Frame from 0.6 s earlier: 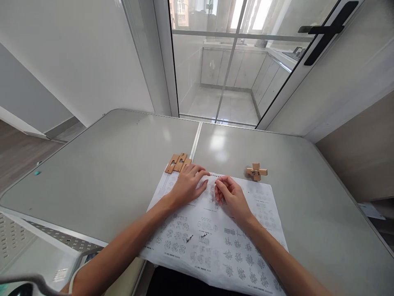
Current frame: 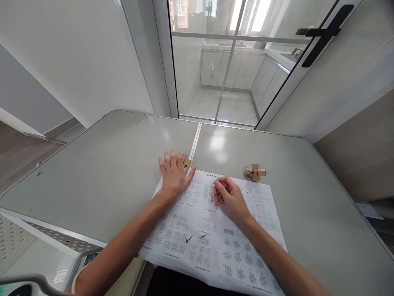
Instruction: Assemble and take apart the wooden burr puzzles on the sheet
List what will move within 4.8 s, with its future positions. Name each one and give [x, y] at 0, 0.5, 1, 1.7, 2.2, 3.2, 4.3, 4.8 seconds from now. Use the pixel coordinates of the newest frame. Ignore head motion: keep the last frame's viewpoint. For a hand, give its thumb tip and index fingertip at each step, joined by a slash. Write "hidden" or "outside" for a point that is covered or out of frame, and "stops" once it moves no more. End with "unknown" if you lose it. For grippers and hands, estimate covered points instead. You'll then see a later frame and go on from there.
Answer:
flat slotted wooden puzzle piece: hidden hidden [189, 161] [202, 169] [204, 175] hidden [198, 177] [199, 176]
flat notched wooden puzzle piece: [180, 160] [179, 159] [194, 163] [204, 172] [206, 180] [207, 181] [208, 184] [206, 181]
flat slotted wooden puzzle piece: [187, 164] [187, 165] [198, 168] [204, 178] [207, 187] [207, 189] [205, 191] [208, 192]
left hand: [193, 168]/[183, 155] [191, 169]/[185, 157] [199, 176]/[200, 161] [207, 182]/[204, 165] [212, 193]/[213, 174] [214, 196]/[210, 174] [207, 183]/[198, 178] [206, 183]/[205, 177]
right hand: [214, 180]/[215, 188] [214, 180]/[215, 188] [214, 181]/[215, 188] [214, 181]/[215, 188] [214, 181]/[215, 188] [220, 181]/[219, 182] [212, 187]/[213, 181] [205, 195]/[208, 189]

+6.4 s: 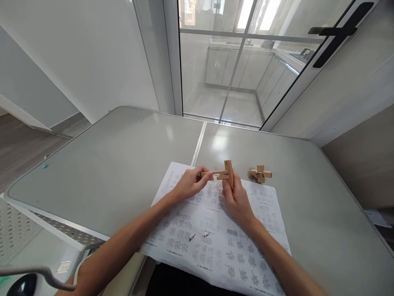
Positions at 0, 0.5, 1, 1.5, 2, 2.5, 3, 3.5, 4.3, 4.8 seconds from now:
flat slotted wooden puzzle piece: hidden [197, 169] [197, 169] [197, 169] [197, 169] [197, 169] [203, 187] [205, 193] [227, 174] [233, 183]
flat notched wooden puzzle piece: [217, 175] [217, 176] [216, 175] [226, 180] [221, 172] [203, 158] [212, 164] [214, 165] [214, 161] [214, 160]
flat slotted wooden puzzle piece: [230, 173] [226, 175] [225, 177] [219, 181] [214, 175] [197, 161] [205, 167] [206, 169] [208, 165] [208, 165]
left hand: [212, 174]/[211, 180] [213, 176]/[212, 183] [213, 177]/[213, 183] [216, 179]/[216, 181] [211, 170]/[210, 176] [193, 157]/[196, 165] [202, 160]/[203, 170] [204, 162]/[203, 171] stops

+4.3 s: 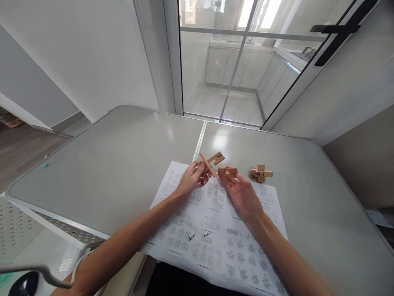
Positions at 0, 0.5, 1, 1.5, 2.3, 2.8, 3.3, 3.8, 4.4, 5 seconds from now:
flat slotted wooden puzzle piece: [228, 173] [233, 182] [228, 178] [227, 179] [221, 182] [221, 181] [220, 177] [220, 176] [216, 176] [216, 172]
flat notched wooden puzzle piece: [214, 160] [214, 160] [213, 159] [218, 163] [223, 169] [225, 171] [223, 168] [217, 165] [222, 172] [222, 175]
flat slotted wooden puzzle piece: [208, 164] [208, 165] [207, 163] [212, 168] [214, 169] [214, 172] [213, 171] [210, 168] [221, 179] [224, 175]
left hand: [207, 162]/[206, 169] [206, 162]/[205, 169] [207, 161]/[205, 169] [212, 166]/[211, 173] [217, 173]/[216, 183] [218, 177]/[217, 186] [217, 177]/[213, 186] [214, 173]/[213, 183] [218, 181]/[216, 191] [221, 185]/[216, 194]
right hand: [236, 173]/[229, 169] [229, 180]/[229, 168] [229, 174]/[222, 180] [227, 177]/[220, 179] [223, 183]/[215, 179] [223, 184]/[217, 178] [228, 179]/[220, 174] [226, 178]/[220, 178] [225, 179]/[221, 180] [228, 178]/[223, 178]

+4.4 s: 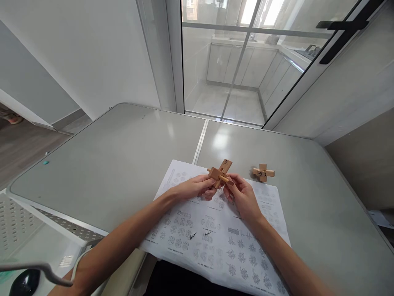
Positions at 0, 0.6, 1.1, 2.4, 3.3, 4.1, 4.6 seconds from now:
flat slotted wooden puzzle piece: [217, 175] [218, 171] [224, 167] [250, 165] stops
flat notched wooden puzzle piece: [223, 171] [224, 174] [226, 167] [251, 165] stops
flat slotted wooden puzzle piece: [222, 178] [225, 174] [224, 169] [248, 165] stops
left hand: [219, 180]/[217, 190] [222, 184]/[217, 193] [213, 169]/[205, 180] [211, 172]/[201, 175] stops
right hand: [226, 178]/[222, 179] [229, 177]/[224, 177] [230, 174]/[227, 179] [231, 174]/[232, 178] stops

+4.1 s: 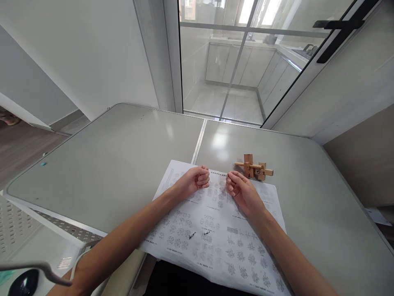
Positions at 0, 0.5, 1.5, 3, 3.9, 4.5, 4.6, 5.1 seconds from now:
light wooden block burr puzzle: [262, 172] [262, 172] [262, 172] [264, 169] [269, 168] [243, 167] [231, 174] [218, 180]
left hand: [210, 173]/[200, 176] [209, 173]/[200, 176] [209, 173]/[201, 176] [209, 173]/[201, 175] [209, 173]/[201, 176] [214, 175]/[207, 177] [217, 179]/[214, 175] [224, 196]/[226, 175]
right hand: [229, 173]/[229, 177] [229, 173]/[230, 177] [229, 173]/[230, 177] [265, 168]/[263, 176] [269, 166]/[264, 169] [238, 175]/[236, 184] [228, 182]/[230, 190] [219, 188]/[228, 197]

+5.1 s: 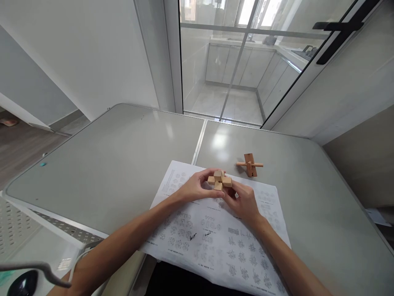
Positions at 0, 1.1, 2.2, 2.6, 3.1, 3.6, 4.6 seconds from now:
left hand: [225, 196]/[227, 175] [225, 202]/[228, 179] [226, 199]/[223, 177] [226, 191]/[220, 175] [223, 187]/[221, 167] [219, 178]/[222, 181] [219, 184]/[221, 171]
right hand: [220, 188]/[229, 198] [218, 191]/[220, 203] [219, 187]/[220, 185] [223, 186]/[218, 173] [223, 181]/[217, 176] [223, 179]/[217, 178] [228, 177]/[231, 172]

